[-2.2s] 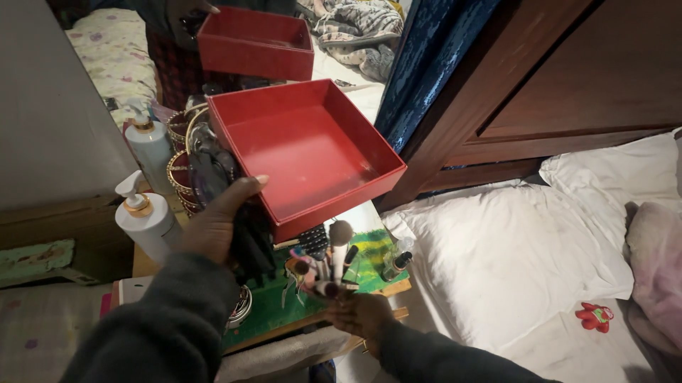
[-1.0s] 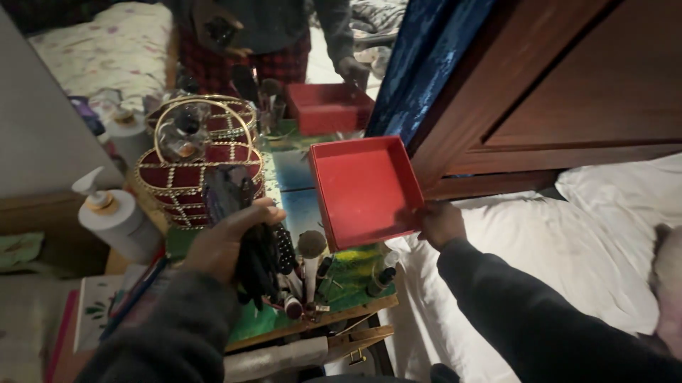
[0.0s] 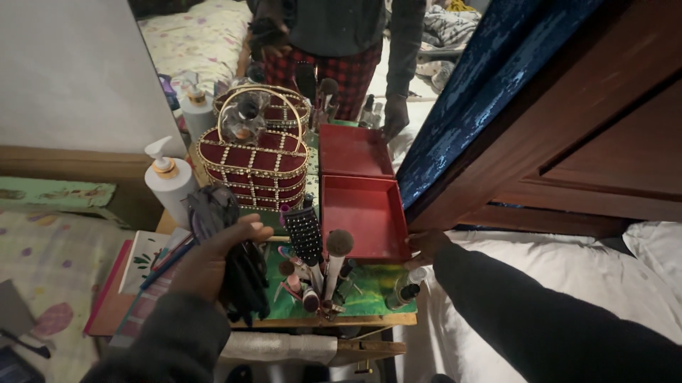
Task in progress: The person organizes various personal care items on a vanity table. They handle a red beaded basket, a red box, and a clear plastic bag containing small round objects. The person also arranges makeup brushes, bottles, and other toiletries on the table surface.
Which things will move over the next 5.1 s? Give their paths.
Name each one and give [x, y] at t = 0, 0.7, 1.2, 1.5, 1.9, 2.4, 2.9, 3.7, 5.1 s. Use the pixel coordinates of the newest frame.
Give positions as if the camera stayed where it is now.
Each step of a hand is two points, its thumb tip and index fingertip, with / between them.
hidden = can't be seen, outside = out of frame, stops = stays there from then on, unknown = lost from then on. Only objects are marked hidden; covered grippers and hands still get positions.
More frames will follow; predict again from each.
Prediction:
red square box: [363, 218] [320, 220] stops
bunch of black sunglasses: [231, 253] [240, 277] [264, 273] [275, 275] [278, 269] [276, 258] [279, 247] [282, 195] [239, 178]
bunch of makeup brushes and hairbrush: [315, 259] [315, 259] [319, 255] [319, 251] [318, 245] [321, 238] [331, 231] [348, 189] [298, 206]
left hand: [246, 224]/[256, 216] [255, 271]/[252, 278] [282, 270]/[296, 263] [290, 266]/[299, 269] [294, 262]/[303, 267] [290, 247]/[300, 245] [293, 237]/[309, 230] [299, 180]/[307, 188] [267, 162]/[271, 175]
right hand: [408, 240]/[404, 234] [324, 344]/[357, 240] [302, 309]/[333, 251] [288, 288]/[313, 254] [290, 280]/[308, 251] [290, 268]/[311, 238] [299, 256]/[320, 232] [309, 211]/[319, 189] [280, 183]/[282, 181]

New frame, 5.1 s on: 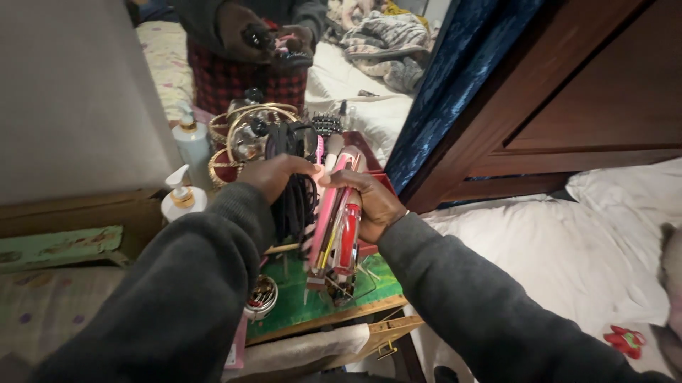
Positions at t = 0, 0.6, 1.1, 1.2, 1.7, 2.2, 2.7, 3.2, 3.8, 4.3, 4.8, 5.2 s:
bunch of black sunglasses: [290, 183] [314, 217] [280, 220] [267, 224] [249, 246] [221, 267] [229, 255] [233, 225] [232, 231] [234, 246] stops
bunch of makeup brushes and hairbrush: [335, 202] [346, 245] [354, 236] [363, 226] [395, 227] [366, 241] [293, 256] [280, 255] [295, 247] stops
handful of brown beads: [343, 283] [343, 283] [343, 283] [343, 283] [343, 283] hidden hidden hidden hidden hidden hidden [331, 292]
bunch of thin makeup tools: hidden hidden hidden hidden [345, 250] [345, 250] [345, 250] [345, 250] [345, 250] [345, 250] [350, 258] [359, 263]
left hand: [314, 165]/[315, 177] [331, 202]/[335, 211] [295, 200]/[297, 206] [283, 205]/[287, 210] [266, 223]/[265, 234] [239, 262]/[232, 270] [243, 246]/[238, 257] [243, 243]/[231, 229] [261, 240]/[228, 213] [270, 315]/[250, 223] [314, 321]/[294, 253] [350, 337]/[319, 262]
right hand: [330, 181]/[329, 180] [337, 218]/[333, 216] [357, 203]/[346, 202] [372, 194]/[373, 178] [407, 197]/[394, 196] [378, 212]/[366, 211] [301, 222]/[299, 227] [284, 234]/[283, 239] [301, 239]/[287, 244] [306, 236]/[300, 251] [327, 294]/[362, 266] [338, 308]/[369, 273]

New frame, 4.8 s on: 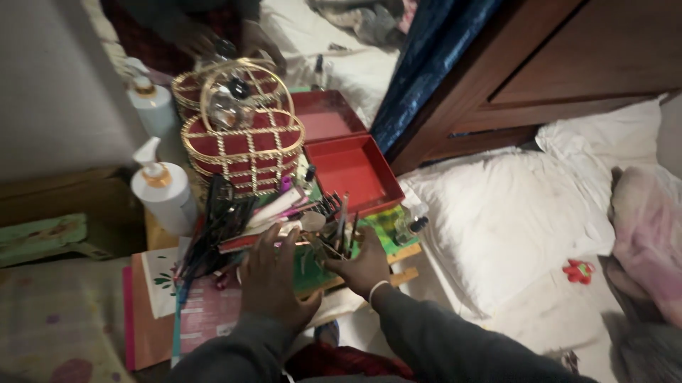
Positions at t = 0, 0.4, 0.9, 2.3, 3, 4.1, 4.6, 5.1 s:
clear plastic holder: [332, 247] [346, 250] [338, 260] [288, 262] [304, 260] [311, 256] [305, 252] [277, 246]
handful of brown beads: hidden [334, 261] [325, 268] [281, 267] [296, 262] [305, 250] [298, 248] [267, 247]
bunch of thin makeup tools: [346, 226] [362, 230] [360, 217] [346, 264] hidden hidden hidden [359, 251]
thin dark makeup brush: hidden hidden hidden [322, 255] [336, 252] [342, 250] [349, 249] [382, 203]
left hand: [322, 291]/[296, 225] [360, 301]/[322, 231] [356, 287]/[325, 241] [311, 287]/[261, 258] [322, 284]/[285, 246] [335, 271]/[300, 236] [325, 271]/[284, 228] [301, 266]/[252, 227]
right hand: [326, 264]/[358, 233] [344, 276]/[369, 239] [331, 246]/[333, 239] [355, 246]/[347, 246] [350, 260]/[344, 233] [342, 256]/[329, 249] [345, 260]/[333, 252] [408, 196]/[401, 198]

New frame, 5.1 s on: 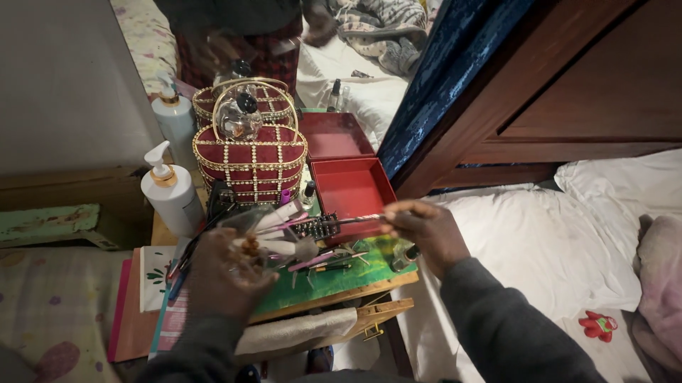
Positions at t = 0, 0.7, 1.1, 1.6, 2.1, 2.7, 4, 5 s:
clear plastic holder: [254, 251] [261, 257] [284, 255] [280, 263] [283, 261] [275, 253] [304, 212] [322, 206]
handful of brown beads: [246, 252] [255, 260] [276, 256] [284, 265] [288, 262] [265, 260] [281, 225] [306, 222]
thin dark makeup brush: [360, 219] [333, 273] stops
left hand: [277, 275]/[234, 231] [279, 285]/[239, 246] [298, 280]/[261, 236] [314, 287]/[288, 235] [317, 284]/[285, 231] [290, 283]/[247, 241] [321, 250]/[277, 184] [316, 238]/[304, 155]
right hand: [394, 215]/[388, 217] [354, 278]/[348, 271] [326, 239]/[322, 237] [299, 276]/[286, 269] [304, 253]/[301, 260] [370, 225]/[369, 224] [352, 174]/[319, 167] [311, 208]/[289, 197]

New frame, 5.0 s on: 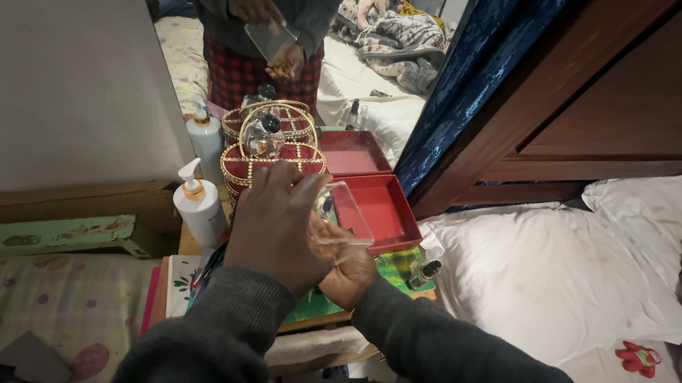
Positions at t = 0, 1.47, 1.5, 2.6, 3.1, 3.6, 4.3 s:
clear plastic holder: [339, 219] [374, 181] [375, 180] [361, 177] hidden hidden hidden
handful of brown beads: [323, 234] [455, 220] [457, 218] [463, 193] [466, 180] [445, 155] [330, 211]
left hand: [332, 250]/[322, 170] [377, 202]/[364, 149] [377, 202]/[365, 150] [346, 180]/[342, 153] [387, 167]/[369, 148] [395, 141]/[427, 113] [287, 191]/[311, 148]
right hand: [328, 220]/[307, 210] [467, 205]/[447, 182] [468, 204]/[448, 181] [472, 177]/[446, 161] [477, 163]/[456, 141] [490, 113]/[456, 87] [370, 153]/[328, 125]

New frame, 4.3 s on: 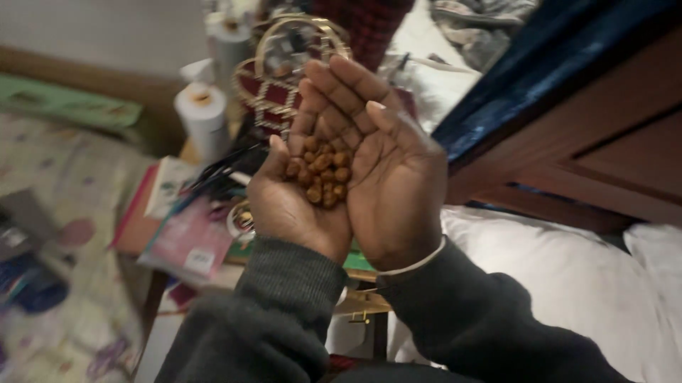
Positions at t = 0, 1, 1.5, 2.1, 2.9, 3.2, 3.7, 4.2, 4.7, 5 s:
handful of brown beads: [322, 172] [67, 368] outside outside outside outside outside hidden hidden hidden
left hand: [274, 131]/[317, 91] [11, 367]/[22, 336] outside outside outside outside outside [118, 319]/[163, 290] [255, 203]/[272, 184] [337, 205]/[322, 188]
right hand: [378, 110]/[340, 62] [35, 320]/[10, 306] outside outside outside outside [58, 377]/outside [217, 288]/[190, 295] [316, 228]/[298, 221] [354, 185]/[331, 191]

